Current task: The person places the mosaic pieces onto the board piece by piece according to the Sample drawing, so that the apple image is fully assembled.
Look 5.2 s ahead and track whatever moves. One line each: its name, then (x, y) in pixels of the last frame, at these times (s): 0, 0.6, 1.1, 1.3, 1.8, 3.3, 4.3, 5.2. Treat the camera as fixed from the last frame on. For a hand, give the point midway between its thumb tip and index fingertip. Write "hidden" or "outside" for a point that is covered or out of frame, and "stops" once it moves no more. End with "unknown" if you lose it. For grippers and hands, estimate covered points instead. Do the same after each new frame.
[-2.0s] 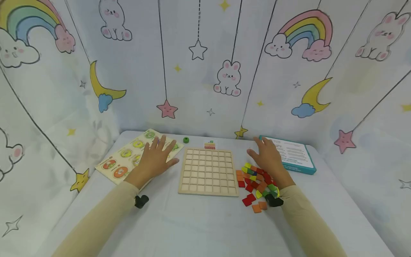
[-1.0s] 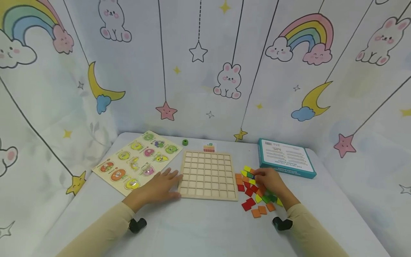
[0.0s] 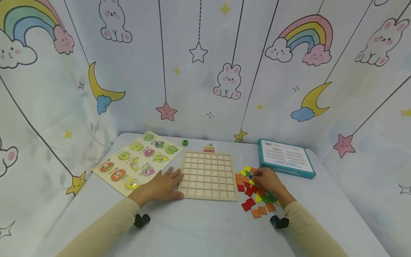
dark blue mosaic piece: (252, 174) (256, 170) (248, 160) (234, 155) (209, 155) (201, 161) stops
dark green quarter-circle piece: (249, 173) (249, 173) (249, 173) (249, 173) (249, 173) (249, 173) (249, 173) (253, 164)
right hand: (253, 179) (258, 174) (252, 160) (238, 156) (211, 157) (261, 161) (251, 173) (256, 163)

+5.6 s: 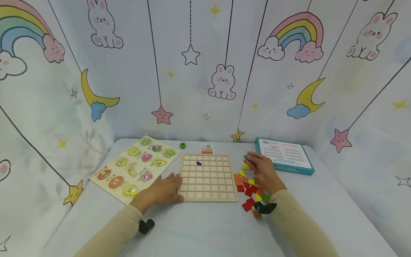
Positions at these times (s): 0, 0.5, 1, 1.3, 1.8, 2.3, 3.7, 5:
dark green quarter-circle piece: (246, 156) (242, 153) (224, 152) (212, 155) (206, 158) stops
light green square piece: (273, 197) (273, 197) (273, 197) (273, 197) (273, 197) (273, 197) (266, 197) (246, 157)
right hand: (250, 154) (244, 153) (227, 152) (214, 155) (208, 157) (210, 156) (267, 196) (249, 156)

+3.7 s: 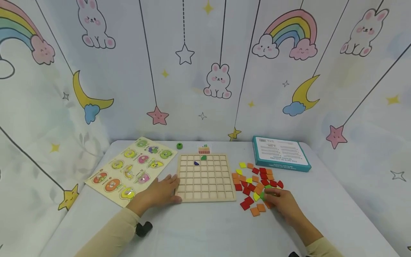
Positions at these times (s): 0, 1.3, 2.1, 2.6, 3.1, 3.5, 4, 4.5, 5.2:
light green square piece: (264, 195) (243, 155) (209, 157) stops
dark green quarter-circle piece: (268, 195) (268, 195) (268, 195) (268, 195) (268, 195) (268, 195) (269, 196) (274, 190) (253, 163)
right hand: (265, 195) (246, 155) (212, 158) (228, 152) (281, 163) (279, 185) (273, 196) (276, 188) (255, 161)

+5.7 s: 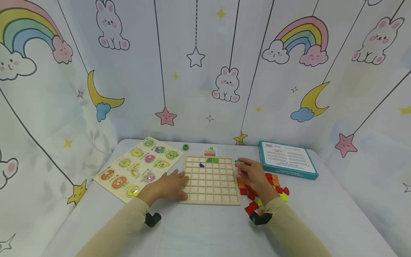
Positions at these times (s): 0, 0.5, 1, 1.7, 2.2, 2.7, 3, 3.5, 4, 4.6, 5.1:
dark green quarter-circle piece: (238, 161) (220, 163) (217, 164) stops
light green square piece: (275, 194) (275, 194) (275, 194) (275, 194) (275, 194) (275, 194) (275, 193) (274, 193) (275, 184) (248, 159) (217, 161)
right hand: (240, 161) (220, 163) (218, 166) (218, 170) (276, 176) (280, 192) (279, 196) (279, 196) (277, 181) (251, 159) (222, 161)

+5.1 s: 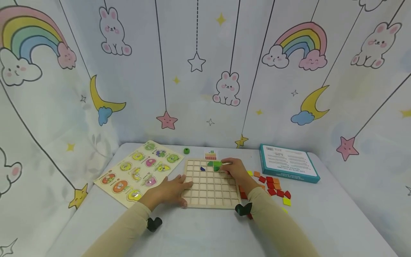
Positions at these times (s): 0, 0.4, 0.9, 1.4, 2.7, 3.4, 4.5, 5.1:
light green square piece: (218, 165) (210, 167) stops
yellow square piece: (246, 179) (246, 179) (246, 179) (246, 179) (246, 179) (246, 179) (246, 177) (231, 163)
right hand: (222, 164) (213, 168) (212, 168) (223, 165) (299, 186) (277, 176) (248, 176) (233, 164)

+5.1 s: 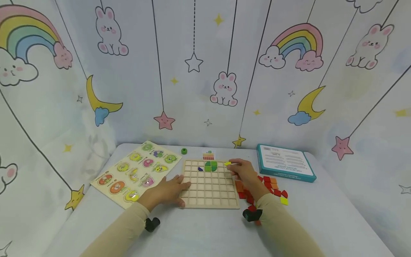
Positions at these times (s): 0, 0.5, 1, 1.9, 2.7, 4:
yellow square piece: (228, 163) (192, 169) (187, 173) stops
yellow square piece: (247, 173) (247, 173) (247, 173) (247, 173) (247, 173) (242, 164)
right hand: (230, 164) (194, 170) (189, 174) (242, 167) (257, 169) (244, 162)

